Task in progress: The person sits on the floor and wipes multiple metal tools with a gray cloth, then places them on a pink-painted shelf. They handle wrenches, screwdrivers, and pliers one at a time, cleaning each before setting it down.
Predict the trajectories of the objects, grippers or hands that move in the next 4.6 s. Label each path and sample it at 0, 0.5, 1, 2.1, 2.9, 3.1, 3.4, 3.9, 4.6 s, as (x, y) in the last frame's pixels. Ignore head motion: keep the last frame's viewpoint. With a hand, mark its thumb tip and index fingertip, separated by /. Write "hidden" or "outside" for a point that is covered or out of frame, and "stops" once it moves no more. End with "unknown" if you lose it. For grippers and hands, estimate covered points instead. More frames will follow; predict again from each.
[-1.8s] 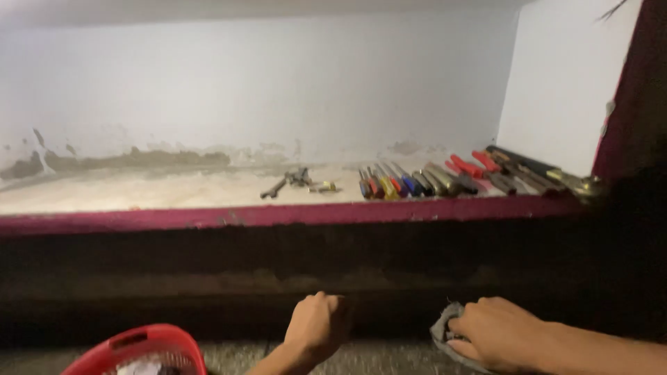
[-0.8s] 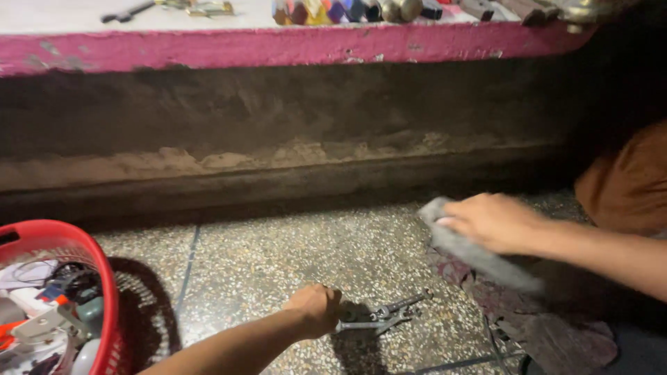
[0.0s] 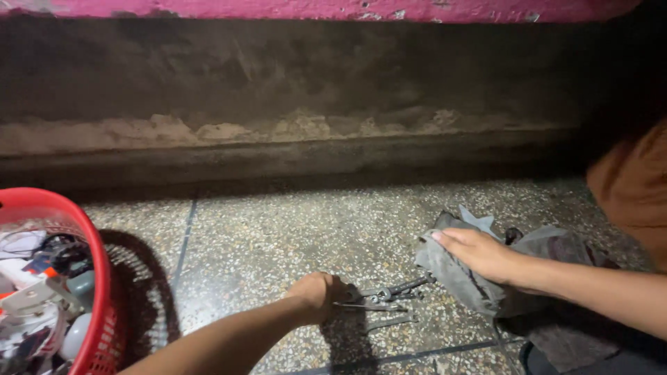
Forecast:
gray cloth: (505, 286) (521, 278) (510, 273) (459, 278) (455, 273) (454, 283) (441, 281) (442, 269) (447, 288)
silver open-end wrench: (369, 306) (372, 296) (375, 287) hidden hidden hidden hidden hidden hidden
left hand: (332, 309)/(343, 298) (345, 317)/(345, 322) (354, 296)/(358, 301) (295, 268)/(287, 287) (337, 324)/(332, 342) (342, 348)/(330, 361) (325, 318)/(320, 338) (331, 349)/(321, 364) (324, 338)/(340, 352)
right hand: (435, 240)/(437, 250) (442, 287)/(446, 262) (404, 258)/(418, 234) (310, 246)/(304, 235) (356, 278)/(347, 277) (373, 279)/(358, 290) (355, 291)/(339, 286) (366, 297)/(371, 306) (364, 303)/(369, 307)

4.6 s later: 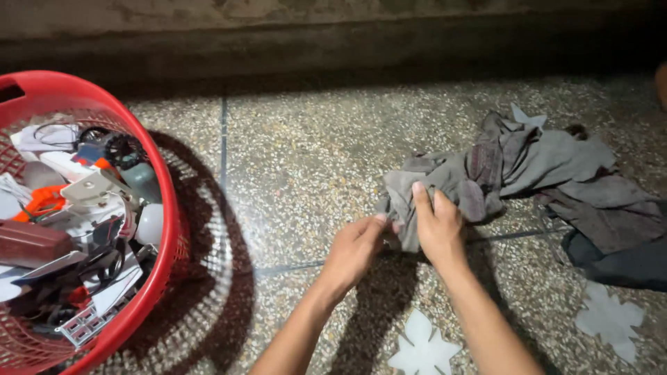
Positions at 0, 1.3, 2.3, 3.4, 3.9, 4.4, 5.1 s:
gray cloth: (505, 172) (516, 173) (514, 172) (498, 173) (501, 171) (482, 171) (476, 180)
silver open-end wrench: hidden hidden hidden (393, 192) (405, 227) (385, 222) (354, 214)
left hand: (382, 217)/(394, 233) (378, 220)/(378, 205) (382, 217)/(383, 204) (378, 218)/(374, 223) (371, 194)/(368, 211) (342, 185)/(342, 194) (338, 181)/(336, 193)
right hand: (418, 189)/(418, 198) (388, 223)/(392, 201) (424, 206)/(397, 201) (383, 207)/(374, 193) (410, 178)/(408, 179) (351, 207)/(350, 196) (378, 212)/(367, 228)

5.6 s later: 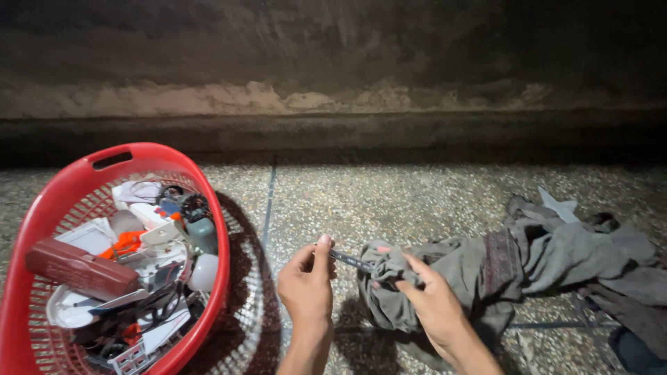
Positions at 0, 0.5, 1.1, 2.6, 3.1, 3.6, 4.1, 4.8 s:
gray cloth: (511, 262) (521, 262) (464, 88) (633, 274) (623, 275) (593, 262) (597, 268) (561, 284)
silver open-end wrench: (351, 260) (362, 225) outside hidden hidden outside stops
silver open-end wrench: hidden hidden hidden (499, 271) (492, 267) (486, 218) (492, 182) (511, 169)
left hand: (324, 240)/(331, 257) (321, 210)/(330, 226) outside (468, 268)/(463, 266) (466, 263)/(460, 262) (478, 203)/(480, 216) (499, 179)/(497, 192) (510, 146)/(491, 177)
right hand: (397, 281)/(393, 254) (404, 215)/(400, 238) (469, 75)/(487, 92) (526, 223)/(515, 222) (550, 231)/(510, 211) (534, 220)/(494, 210) (499, 201)/(488, 198) (515, 175)/(506, 196)

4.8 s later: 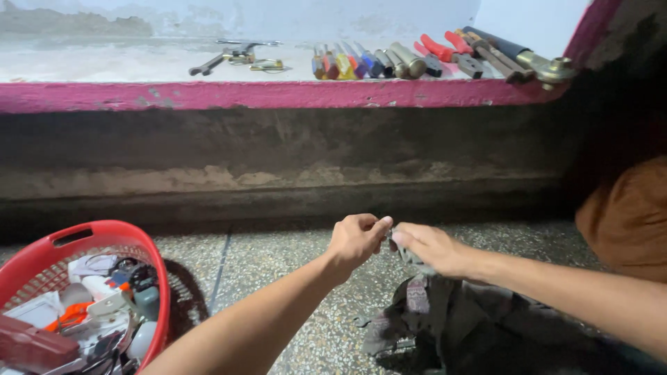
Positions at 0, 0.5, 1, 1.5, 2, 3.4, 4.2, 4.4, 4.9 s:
gray cloth: (432, 312) (432, 307) (433, 298) (434, 284) (442, 291) (422, 277) (426, 279) (421, 279) (414, 288)
silver open-end wrench: (390, 232) (396, 229) (379, 221) (387, 220) (399, 217) (384, 229) (389, 210) (388, 220) (385, 215)
left hand: (387, 217)/(382, 237) (390, 212)/(385, 234) (363, 200)/(357, 225) (363, 216)/(362, 235) (375, 209)/(373, 226) (385, 213)/(389, 219) (388, 215)/(398, 227) (386, 210)/(404, 220) (391, 203)/(406, 212)
right hand: (396, 236)/(398, 250) (399, 218)/(410, 246) (406, 230)/(403, 243) (420, 207)/(409, 220) (436, 202)/(433, 217) (426, 182)/(416, 183) (426, 186)/(419, 181) (405, 199)/(412, 188) (397, 211)/(384, 197)

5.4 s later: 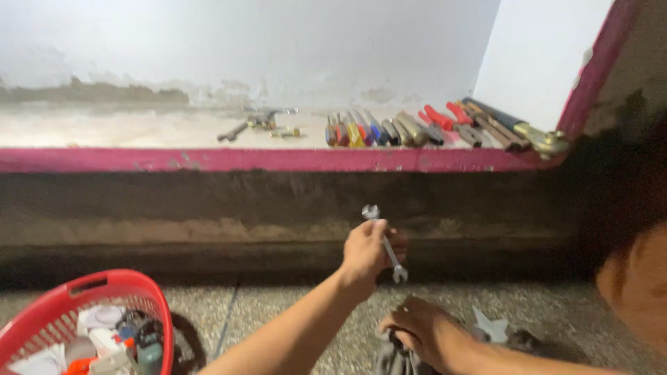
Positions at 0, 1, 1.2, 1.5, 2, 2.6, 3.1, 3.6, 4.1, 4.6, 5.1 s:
gray cloth: (401, 357) (407, 306) (401, 336) (396, 361) outside (394, 346) (352, 219) (363, 229) (495, 318) outside outside
silver open-end wrench: (387, 245) (310, 317) (295, 345) (295, 345) (303, 319) (309, 296) (314, 196) (292, 157) (277, 128) stops
left hand: (380, 223)/(390, 233) (317, 268)/(309, 279) (302, 317)/(291, 325) (281, 341)/(284, 335) (288, 345)/(286, 349) (296, 299)/(297, 301) (295, 214)/(297, 205) (262, 124)/(259, 97) (332, 282)/(322, 288) (368, 366)/(370, 350) outside
right hand: (398, 332)/(385, 328) (380, 252)/(381, 250) (384, 275)/(386, 272) (367, 303)/(369, 297) (350, 315)/(348, 310) (353, 273)/(351, 268) (347, 215)/(346, 207) (360, 228)/(359, 215) (517, 229)/(511, 218) (444, 321)/(417, 298) (436, 344)/(435, 329)

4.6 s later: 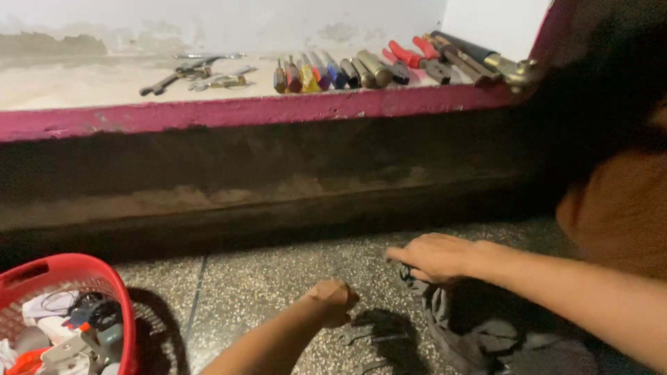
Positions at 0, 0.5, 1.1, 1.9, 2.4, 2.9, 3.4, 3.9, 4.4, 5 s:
gray cloth: (485, 328) (478, 325) (462, 319) (439, 273) (433, 269) (433, 270) (426, 270) (417, 256) (394, 264) (408, 283)
dark steel wrench: (356, 336) (356, 336) (381, 276) (401, 250) (405, 232) (401, 234) (394, 222) (394, 215) (370, 197) (391, 195)
left hand: (349, 319)/(350, 305) (348, 337)/(348, 328) (379, 296)/(368, 309) (393, 242)/(394, 266) (388, 244)/(380, 252) (389, 233)/(405, 258) (386, 218)/(395, 245) (380, 221)/(387, 248) (364, 209)/(377, 230) (392, 208)/(409, 237)
right hand: (419, 273)/(393, 253) (412, 293)/(411, 280) (416, 253)/(407, 240) (423, 207)/(411, 219) (424, 205)/(411, 217) (407, 213)/(410, 224) (417, 194)/(407, 207) (414, 193)/(405, 202) (389, 186)/(372, 202) (396, 174)/(383, 194)

